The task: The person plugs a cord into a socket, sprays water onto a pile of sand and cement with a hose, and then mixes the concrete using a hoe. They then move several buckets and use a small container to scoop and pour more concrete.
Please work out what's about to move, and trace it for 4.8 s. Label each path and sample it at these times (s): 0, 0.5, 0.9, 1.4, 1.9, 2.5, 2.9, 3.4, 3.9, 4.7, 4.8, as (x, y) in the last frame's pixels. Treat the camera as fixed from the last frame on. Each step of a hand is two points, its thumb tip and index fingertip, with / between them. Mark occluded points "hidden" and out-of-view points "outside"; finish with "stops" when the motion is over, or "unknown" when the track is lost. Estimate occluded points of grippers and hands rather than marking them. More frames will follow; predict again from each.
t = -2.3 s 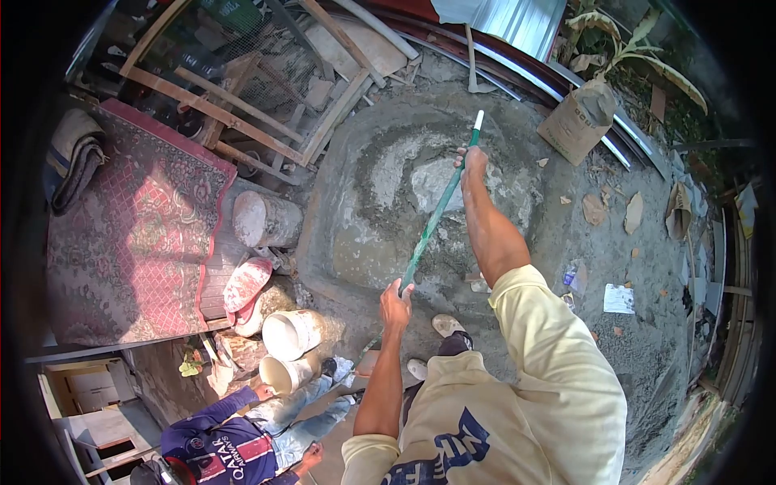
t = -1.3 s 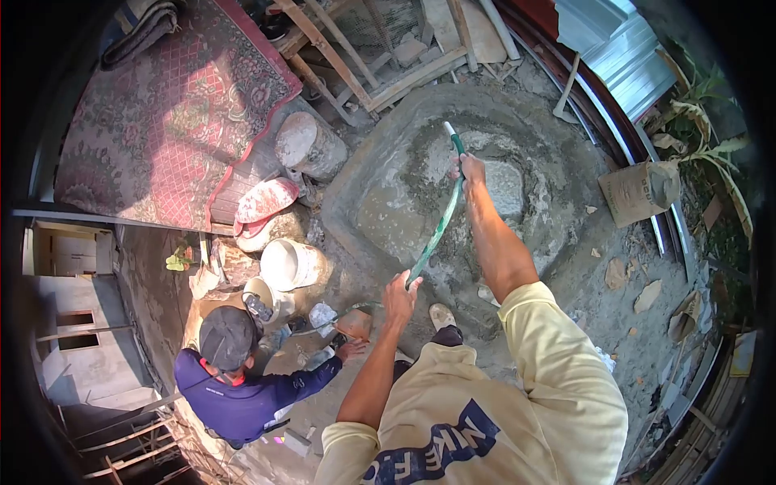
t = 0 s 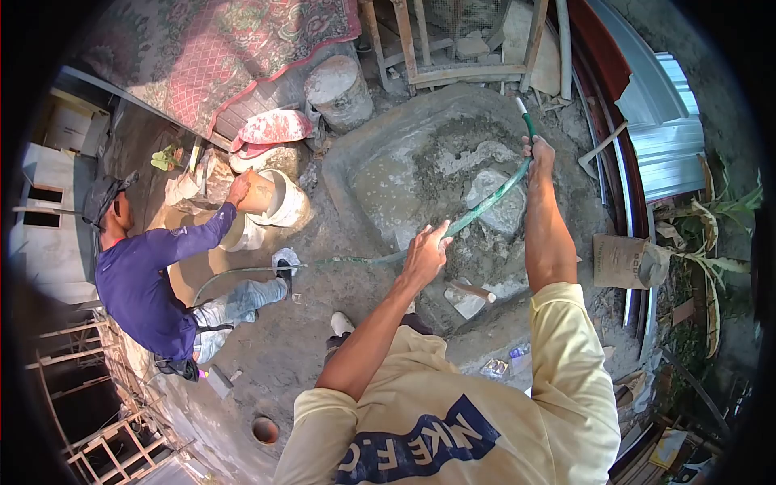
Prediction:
green garden hose: (475, 212) (455, 239) (451, 246) (473, 223) (481, 216) (501, 228) (504, 240) (510, 257) (511, 270) (499, 296) (497, 297)
left hand: (446, 241)/(444, 223) (420, 273)/(419, 255) (414, 280)/(416, 261) (439, 251)/(438, 233) (446, 248)/(444, 230) (464, 250)/(466, 232) (468, 261)/(471, 244) (473, 273)/(477, 255) (475, 281)/(480, 265) (461, 301)/(469, 288) (460, 302)/(468, 288)
right hand: (537, 137)/(531, 135) (499, 172)/(495, 174) (497, 178)/(493, 181) (540, 151)/(536, 147) (538, 140)/(535, 136) (574, 178)/(571, 173) (580, 188)/(578, 184) (583, 220)/(580, 217) (590, 239)/(589, 234) (566, 282)/(561, 281) (561, 287)/(559, 287)

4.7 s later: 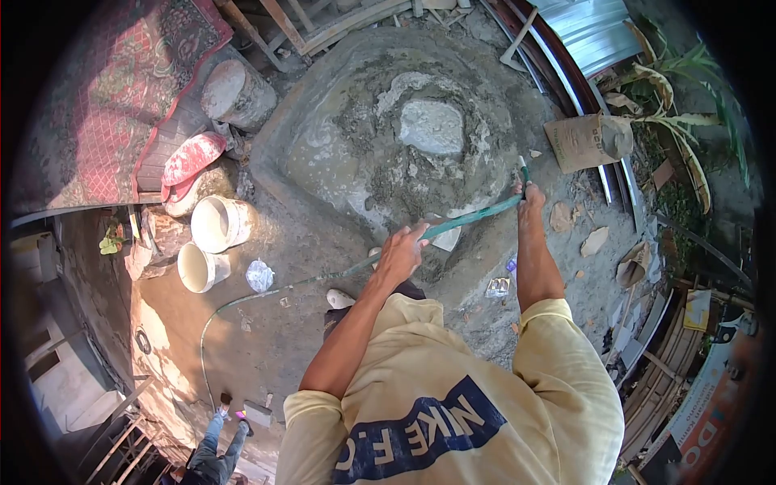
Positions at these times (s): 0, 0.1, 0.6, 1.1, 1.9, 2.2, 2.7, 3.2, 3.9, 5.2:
green garden hose: (463, 219) (461, 222) (457, 218) (456, 199) (414, 186) (394, 200) (391, 232) (414, 239) (443, 233) (456, 192)
left hand: (422, 242)/(425, 225) (421, 243)/(424, 226) (418, 241)/(421, 222) (419, 229)/(419, 212) (383, 231)/(379, 212) (363, 247)/(357, 227) (353, 276)/(352, 256) (375, 271)/(376, 253) (404, 259)/(407, 241) (417, 224)/(419, 205)
right hand: (529, 180)/(524, 181) (527, 187)/(525, 188) (521, 175)/(517, 177) (522, 138)/(517, 138) (456, 94)/(451, 93) (431, 110)/(427, 112) (432, 159)/(429, 163) (471, 182)/(468, 184) (505, 184)/(501, 187) (516, 133)/(509, 135)

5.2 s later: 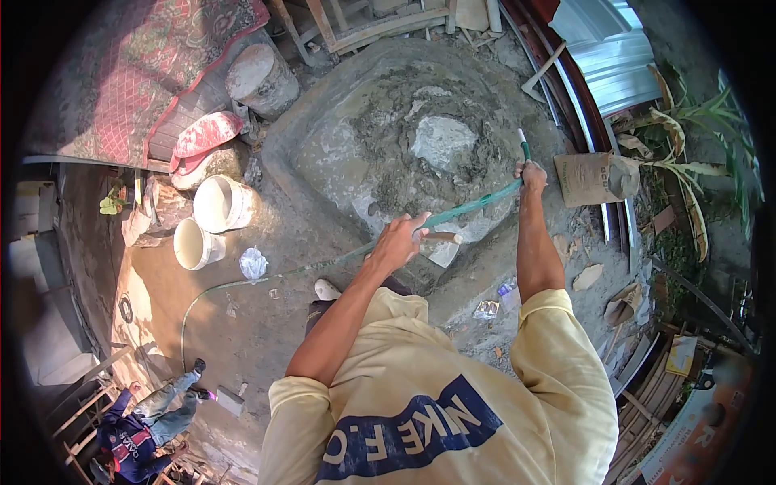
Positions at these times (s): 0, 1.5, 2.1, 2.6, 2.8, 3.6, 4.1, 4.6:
green garden hose: (463, 209) (430, 182) (411, 224) (397, 237) (391, 216) (290, 204) (231, 283) (251, 292)
left hand: (422, 232)/(427, 215) (379, 221)/(376, 202) (354, 272)/(352, 254) (341, 291)/(337, 274) (332, 285)/(327, 269) (240, 305)/(239, 296) (178, 332)/(179, 327) (187, 320)/(181, 322)
right hand: (528, 161)/(521, 162) (462, 102)/(455, 105) (428, 155)/(425, 159) (420, 184)/(417, 188) (416, 181)/(414, 187) (303, 180)/(311, 182) (362, 195)/(370, 199) (405, 204)/(415, 202)

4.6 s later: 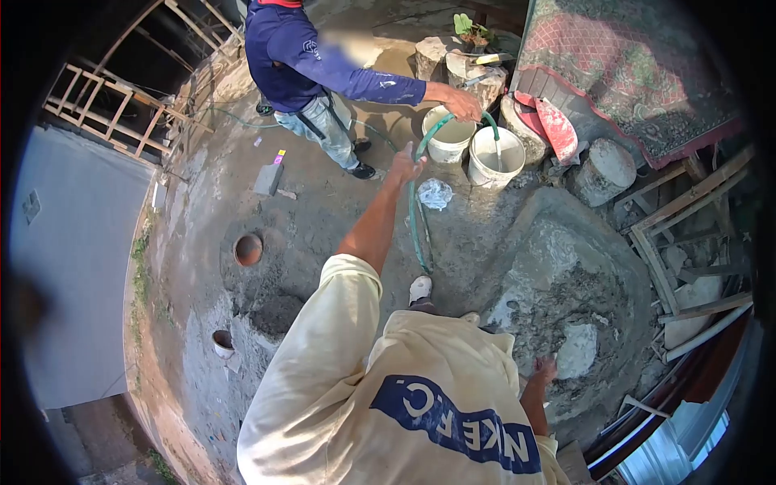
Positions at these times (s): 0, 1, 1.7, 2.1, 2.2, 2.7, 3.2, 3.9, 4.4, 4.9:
green garden hose: (412, 200) (421, 227) stops
small orange bucket: (247, 250) (247, 250) (247, 250) (247, 250) (247, 250) (247, 250) (250, 249) (303, 239) (328, 233) (328, 233)
left hand: (422, 158)/(412, 147) (354, 342)/(350, 339) (298, 335)/(301, 335) (292, 327)/(292, 331) (283, 322)/(284, 326) (237, 264)/(235, 269) (243, 254)/(241, 255) (271, 246)/(273, 250) (234, 270)/(236, 272) (214, 305)/(219, 309)
right hand: (555, 353)/(553, 357) (528, 298)/(526, 298) (425, 294)/(431, 294) (368, 224)/(374, 225) (360, 223)/(367, 221) (334, 238)/(342, 240) (316, 264)/(324, 264) (346, 294)/(354, 297) (323, 247)/(332, 250) (239, 201)/(247, 200)

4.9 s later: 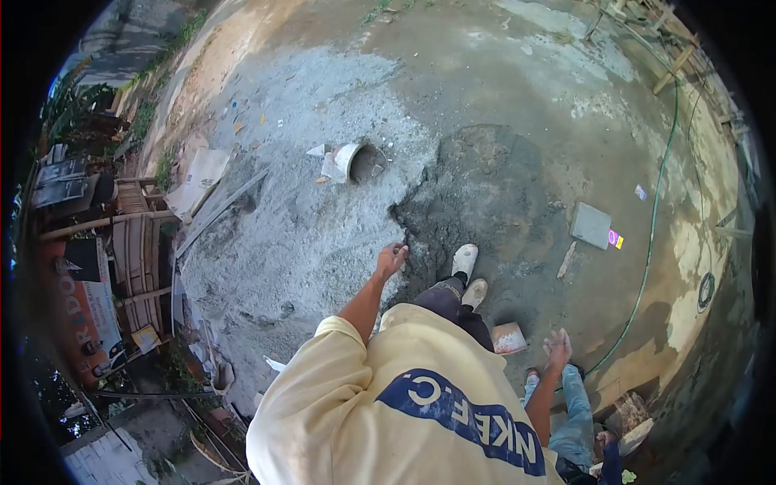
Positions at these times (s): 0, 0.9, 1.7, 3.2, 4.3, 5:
white cement-crusted bucket with wire handle: (353, 162) (353, 162) (353, 162) (308, 148) (459, 265) (368, 372)
left hand: (406, 248)/(402, 244) (394, 194)/(405, 199) (347, 177)/(364, 173) (313, 144)/(310, 164) (482, 251)/(476, 254) (458, 396)/(450, 409)
right hand: (562, 332)/(561, 329) (607, 160)/(607, 164) (530, 85)/(531, 87) (431, 56)/(433, 61) (485, 225)/(462, 235) (346, 380)/(342, 371)

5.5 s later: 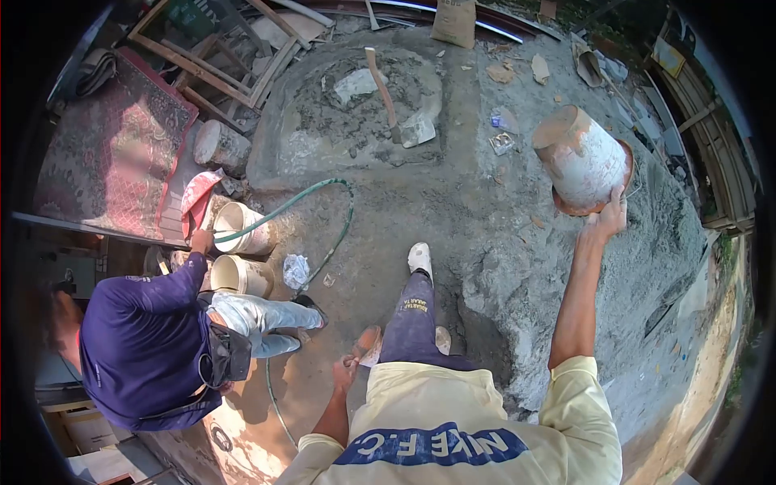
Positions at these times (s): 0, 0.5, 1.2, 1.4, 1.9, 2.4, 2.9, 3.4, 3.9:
white cement-crusted bucket with wire handle: (583, 161) (532, 98) (520, 34) (482, 121) (465, 145) (396, 163) (406, 209) (398, 233) (398, 233)
left hand: (356, 359)/(352, 357) (360, 253)/(360, 262) (366, 253)/(367, 267) (367, 262)/(367, 276) (389, 222)/(393, 231) (406, 185)/(407, 205) (412, 230)/(408, 235) (402, 281)/(401, 296) (375, 339)/(379, 343)
right hand: (619, 186)/(616, 180) (518, 123)/(519, 120) (518, 53)/(516, 49) (485, 134)/(486, 137) (477, 138)/(480, 137) (421, 163)/(415, 163) (447, 207)/(443, 193) (506, 209)/(515, 205) (516, 218)/(524, 213)

